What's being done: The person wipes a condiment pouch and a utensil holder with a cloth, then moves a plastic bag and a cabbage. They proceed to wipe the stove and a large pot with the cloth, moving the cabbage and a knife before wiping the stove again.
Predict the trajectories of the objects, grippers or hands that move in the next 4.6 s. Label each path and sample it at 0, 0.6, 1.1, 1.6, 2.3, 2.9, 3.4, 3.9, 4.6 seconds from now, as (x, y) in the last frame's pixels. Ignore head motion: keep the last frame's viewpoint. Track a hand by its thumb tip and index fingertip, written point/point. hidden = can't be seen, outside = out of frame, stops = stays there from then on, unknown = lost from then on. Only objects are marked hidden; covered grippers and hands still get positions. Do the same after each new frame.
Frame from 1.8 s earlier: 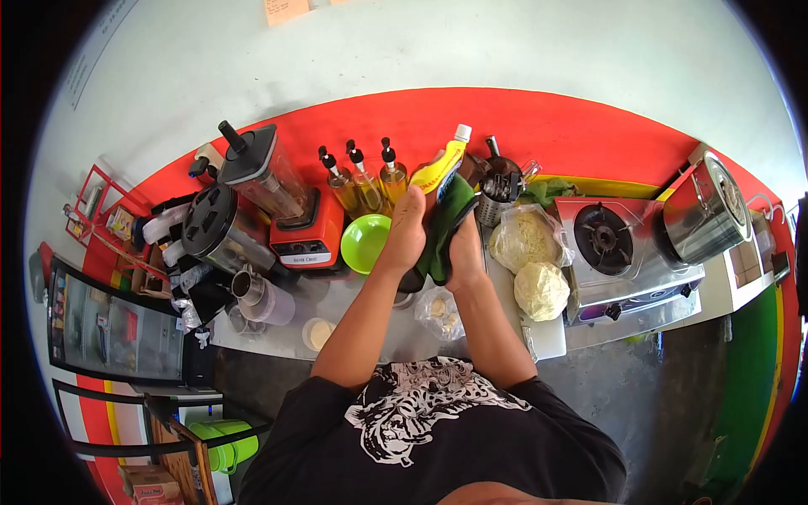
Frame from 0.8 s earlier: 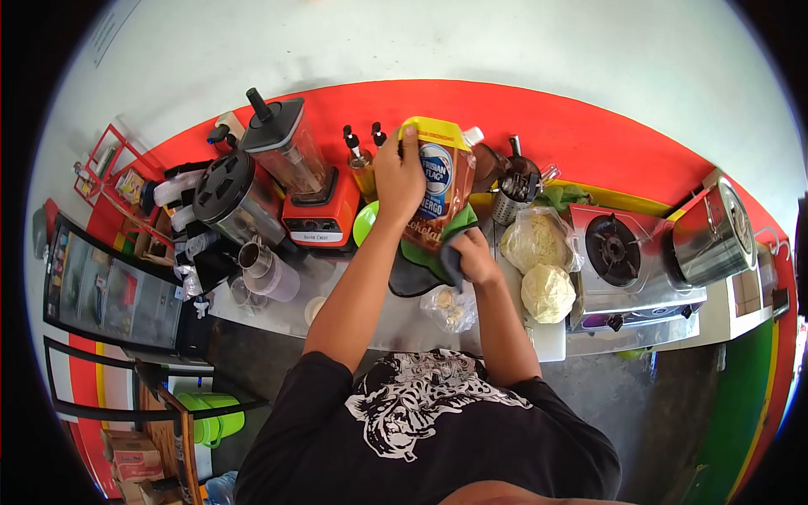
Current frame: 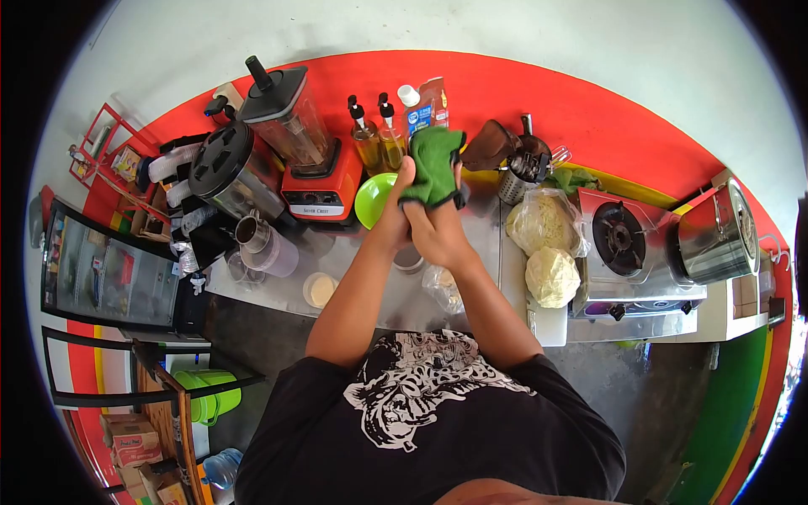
brown and yellow spouted pouch: (425, 116) (365, 139) (371, 214) (362, 245) (355, 269) (351, 262) stops
green and dark grey cloth: (433, 167) (406, 182) (394, 169) (430, 239) (431, 313) (429, 292) (439, 282) (545, 255) (554, 244)
left hand: (401, 152)/(448, 149) (344, 166)/(402, 143) (355, 188)/(403, 176) (361, 254)/(379, 243) (371, 283)/(350, 253) (354, 271)/(336, 242) (424, 298)/(426, 261) (498, 209)/(501, 185) (535, 190)/(531, 177)
right hand: (401, 204)/(406, 159) (394, 211)/(390, 173) (385, 182)/(371, 142) (442, 240)/(440, 227) (450, 317)/(443, 304) (448, 287)/(437, 272) (441, 284)/(440, 263) (562, 261)/(554, 242) (556, 235)/(560, 225)

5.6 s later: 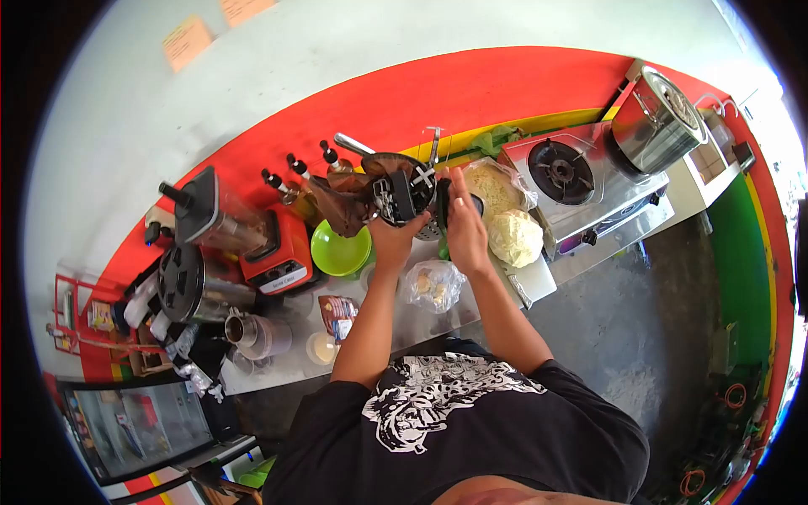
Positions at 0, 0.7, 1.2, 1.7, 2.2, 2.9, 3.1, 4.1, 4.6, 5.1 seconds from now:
green and dark grey cloth: (446, 205) (408, 264) (423, 331) (426, 293) (483, 292) (466, 243) (453, 298) (439, 311) (443, 248) (423, 297)
perforated steel utensil holder with utensils: (407, 199) (364, 232) (381, 267) (382, 235) (427, 264) (380, 215) (404, 244) (431, 264) (402, 183) (407, 215)
left hand: (428, 212)/(409, 193) (379, 247)/(360, 224) (399, 291)/(376, 258) (404, 256)/(374, 225) (410, 273)/(386, 235) (411, 236)/(395, 218) (420, 249)/(400, 226) (384, 293)/(350, 206) (394, 199)/(320, 157) (411, 218)/(347, 168)
right hand: (453, 199)/(453, 169) (412, 280)/(409, 265) (424, 253)/(414, 208) (431, 273)/(441, 216) (443, 164)/(400, 192) (419, 281)/(434, 218) (460, 214)/(432, 171) (452, 214)/(417, 219) (403, 293)/(404, 244) (421, 245)/(443, 195)

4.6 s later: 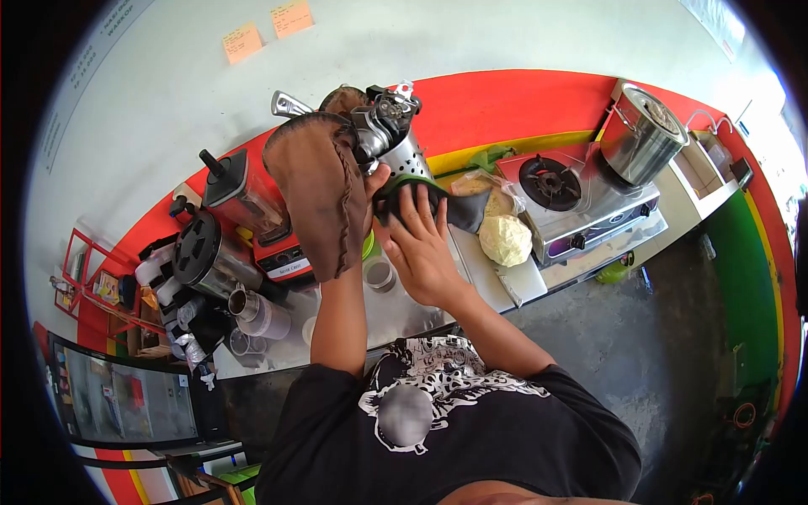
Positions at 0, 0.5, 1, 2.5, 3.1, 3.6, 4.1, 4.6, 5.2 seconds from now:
green and dark grey cloth: (423, 199) (407, 249) (433, 263) (392, 276) (426, 202) (440, 209) (447, 195) (441, 200) (440, 207)
perforated steel utensil holder with utensils: (394, 149) (396, 172) (415, 182) (359, 196) (364, 214) (371, 208) (371, 202) (363, 210) (354, 214)
left hand: (387, 161)/(337, 127) (400, 177)/(355, 134) (408, 193)/(377, 159) (375, 204)/(345, 178) (365, 212)/(333, 199) (374, 206)/(342, 200) (378, 201)/(340, 195) (368, 209)/(321, 206) (355, 214)/(321, 208)
right hand: (389, 236)/(392, 195) (407, 202)/(426, 164) (455, 179)/(413, 173) (390, 209)/(403, 173) (440, 180)/(435, 167) (413, 220)/(411, 203) (416, 189)/(430, 178) (431, 196)/(437, 179) (414, 215)/(414, 199)

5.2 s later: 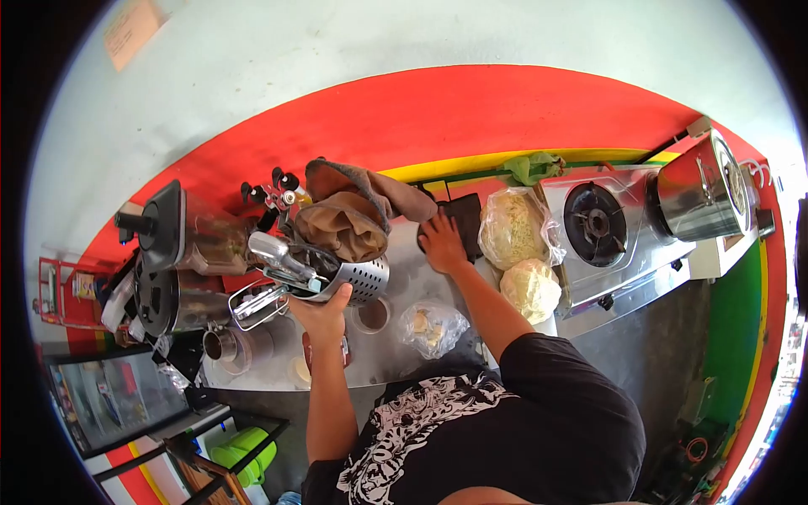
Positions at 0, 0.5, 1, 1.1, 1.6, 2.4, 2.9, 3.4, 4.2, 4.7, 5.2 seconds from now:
green and dark grey cloth: (457, 225) (465, 200) (456, 247) (455, 252) (448, 272) (447, 272) (448, 255) (423, 266) (420, 282) stops
perforated steel utensil holder with utensils: (343, 275) (349, 282) (396, 246) (407, 234) (455, 188) (473, 185) stops
clear cup with dark contents: (371, 314) (371, 314) hidden hidden hidden hidden hidden (373, 316) (389, 282) (413, 219) (394, 205)
left hand: (345, 280)/(297, 259) (354, 285)/(306, 262) (404, 247)/(357, 222) (419, 236)/(371, 210) (476, 201)/(444, 165) (489, 202)/(465, 161) (440, 243)/(426, 215) (372, 315)/(357, 293) (385, 307)/(363, 284) (407, 247)/(388, 220) (399, 234)/(375, 209)
right hand: (422, 231)/(425, 207) (429, 207)/(432, 183) (426, 284)/(416, 273) (434, 284)/(427, 279) (456, 250)/(469, 226) (461, 261)/(466, 246) (443, 287)/(452, 247) (419, 290)/(413, 262) (397, 304)/(392, 258) (412, 237)/(425, 200) (395, 220)/(411, 183)

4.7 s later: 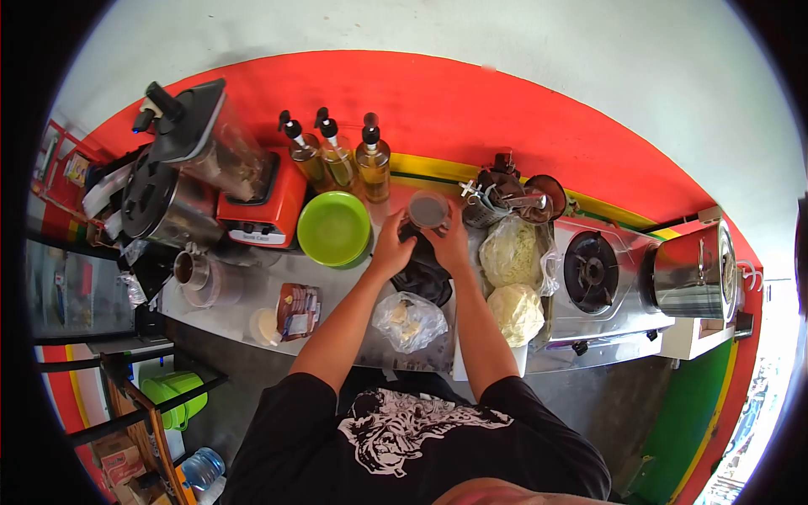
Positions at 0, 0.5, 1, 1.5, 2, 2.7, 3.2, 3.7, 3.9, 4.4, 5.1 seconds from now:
clear cup with dark contents: (427, 211) (411, 192) (407, 197) stops
clear cup with beige contents: (266, 326) (266, 326) (266, 326) (267, 327) (269, 325) (226, 308) (399, 248) (421, 197) (418, 191) (414, 174) (411, 172)
left hand: (412, 235)/(402, 204) (407, 221)/(392, 189) (366, 246)/(353, 211) (265, 334)/(245, 314) (281, 333)/(244, 316) (247, 328)/(213, 298) (408, 273)/(379, 220) (421, 215)/(399, 193) (416, 208)/(398, 193) (405, 189)/(398, 183) (330, 251)/(317, 223)
right hand: (421, 226)/(445, 196) (408, 207)/(435, 177) (386, 251)/(403, 222) (308, 306)/(302, 276) (285, 304)/(270, 282) (271, 325)/(251, 280) (394, 278)/(418, 217) (413, 215)/(444, 182) (407, 207)/(437, 177) (402, 192)/(434, 162) (349, 279)/(351, 246)

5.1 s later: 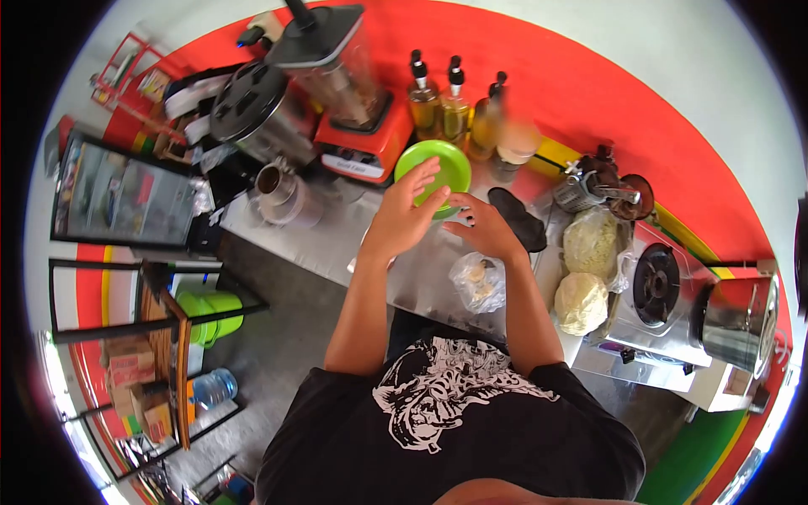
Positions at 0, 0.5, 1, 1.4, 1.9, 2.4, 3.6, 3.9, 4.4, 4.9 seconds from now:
brown and yellow spouted pouch: (378, 244) (377, 243) (413, 200) (533, 187) (550, 172) (546, 167) (554, 156) (556, 160) (563, 155) (567, 158)
green and dark grey cloth: (519, 221) (519, 221) (519, 221) (519, 221) (519, 221) (519, 221) (540, 222) stops
left hand: (444, 186)/(433, 158) (362, 263)/(353, 247) (430, 233)/(430, 227) (526, 214)/(531, 197) (543, 187)/(549, 180) (533, 195)/(537, 183) (555, 177)/(553, 169) (554, 179)/(551, 174) (558, 166)/(561, 146) (555, 169)/(572, 155)
right hand: (446, 222)/(453, 193) (382, 257)/(384, 211) (418, 243)/(418, 206) (527, 217)/(534, 200) (546, 188)/(549, 184) (533, 212)/(551, 195) (507, 247)/(516, 214) (508, 251)/(508, 219) (505, 252)/(521, 216) (505, 253)/(521, 218)

